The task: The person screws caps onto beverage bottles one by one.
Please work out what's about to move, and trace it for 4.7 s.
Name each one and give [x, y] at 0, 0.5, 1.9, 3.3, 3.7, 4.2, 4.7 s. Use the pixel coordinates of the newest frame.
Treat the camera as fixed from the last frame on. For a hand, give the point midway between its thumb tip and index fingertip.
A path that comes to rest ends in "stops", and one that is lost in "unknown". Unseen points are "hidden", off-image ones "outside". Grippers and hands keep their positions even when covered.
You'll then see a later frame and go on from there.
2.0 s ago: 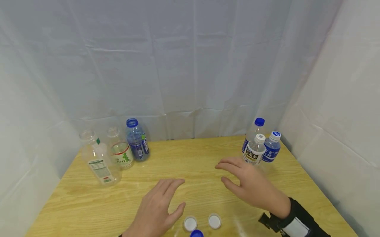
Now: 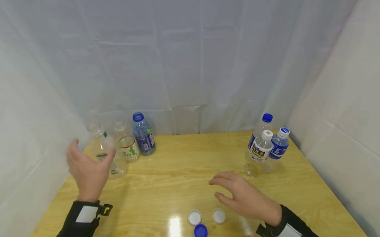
clear square bottle with white and green label: [106, 153] [107, 151] [119, 146] [169, 175] [170, 176] [172, 178] [173, 180]
left hand: [95, 142] [104, 146] [115, 146] [161, 171] [163, 174] [165, 177] [166, 177]
right hand: [206, 187] [207, 188] [209, 190] [212, 194] [211, 201] [210, 216] [209, 217]

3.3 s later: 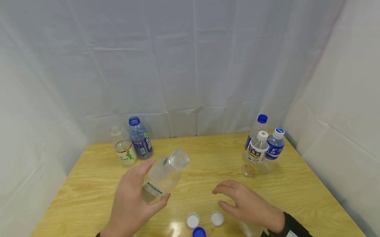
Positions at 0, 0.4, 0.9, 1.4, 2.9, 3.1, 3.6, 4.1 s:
clear square bottle with white and green label: [163, 178] [165, 179] [167, 181] [168, 182] [181, 191] [180, 191] [182, 191] [184, 196]
white bottle cap: [217, 219] [217, 219] [217, 219] [216, 219] [221, 178] [218, 175] [216, 177] [213, 185]
left hand: [158, 174] [160, 177] [161, 180] [163, 181] [174, 190] [174, 190] [175, 191] [177, 193]
right hand: [209, 196] [209, 203] [209, 219] [208, 219] [213, 177] [212, 178] [209, 180] [203, 184]

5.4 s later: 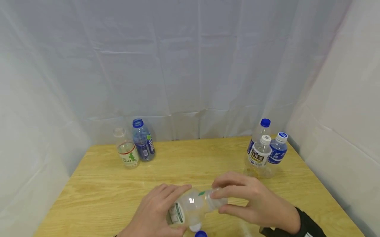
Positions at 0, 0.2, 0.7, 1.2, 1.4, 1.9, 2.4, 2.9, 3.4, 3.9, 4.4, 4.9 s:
clear square bottle with white and green label: [191, 206] [191, 206] [190, 206] [190, 208] [190, 209] [191, 206] [191, 208] [194, 204] [192, 203] [195, 203] [196, 202] [199, 199]
white bottle cap: [220, 197] [220, 196] [219, 197] [218, 201] [219, 202] [221, 196] [219, 198] [222, 193] [219, 194] [223, 195] [223, 193] [225, 187]
left hand: [185, 203] [185, 203] [185, 203] [185, 204] [185, 205] [186, 204] [186, 205] [188, 202] [187, 201] [189, 202] [190, 200] [193, 198]
right hand: [210, 201] [210, 194] [211, 196] [210, 201] [209, 202] [211, 194] [208, 196] [208, 187] [210, 195] [211, 192] [212, 191] [213, 184]

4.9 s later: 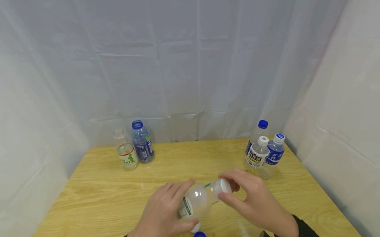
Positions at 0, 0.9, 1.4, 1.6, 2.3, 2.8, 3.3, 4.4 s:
clear square bottle with white and green label: [198, 199] [242, 190] [273, 183] [282, 177] [285, 171] stops
white bottle cap: [224, 187] [267, 166] [293, 156] [299, 152] [299, 147] stops
left hand: [192, 198] [194, 197] [188, 198] [188, 198] [187, 198] [187, 198] [187, 198] [183, 199]
right hand: [212, 184] [252, 166] [278, 155] [283, 151] [286, 145] [287, 144] [287, 145] [232, 171]

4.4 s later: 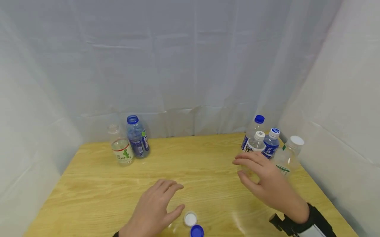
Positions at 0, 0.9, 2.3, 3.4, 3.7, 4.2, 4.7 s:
clear bottle with red-striped cream label: [121, 147] [121, 147] [120, 145] [118, 146] [116, 144] [125, 143] [144, 159]
left hand: [180, 194] [174, 191] [114, 139] [116, 144] [114, 142] [124, 144] [142, 158]
right hand: [229, 167] [197, 192] [195, 200] [196, 202] stops

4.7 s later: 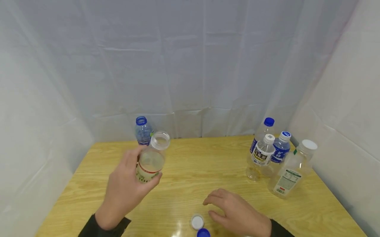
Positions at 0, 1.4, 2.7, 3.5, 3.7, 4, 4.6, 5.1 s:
clear bottle with red-striped cream label: [151, 160] [169, 185] [174, 189] [179, 192] [180, 192] [183, 194] [184, 196] [186, 202]
white bottle cap: [197, 222] [196, 224] [208, 195] [217, 174] [216, 174] [210, 176] [208, 181] [209, 188]
left hand: [150, 159] [165, 185] [169, 189] [173, 192] [174, 193] [176, 194] [178, 196] [181, 201]
right hand: [201, 207] [185, 224] [200, 195] [213, 179] [211, 179] [202, 178] [199, 181] [203, 189]

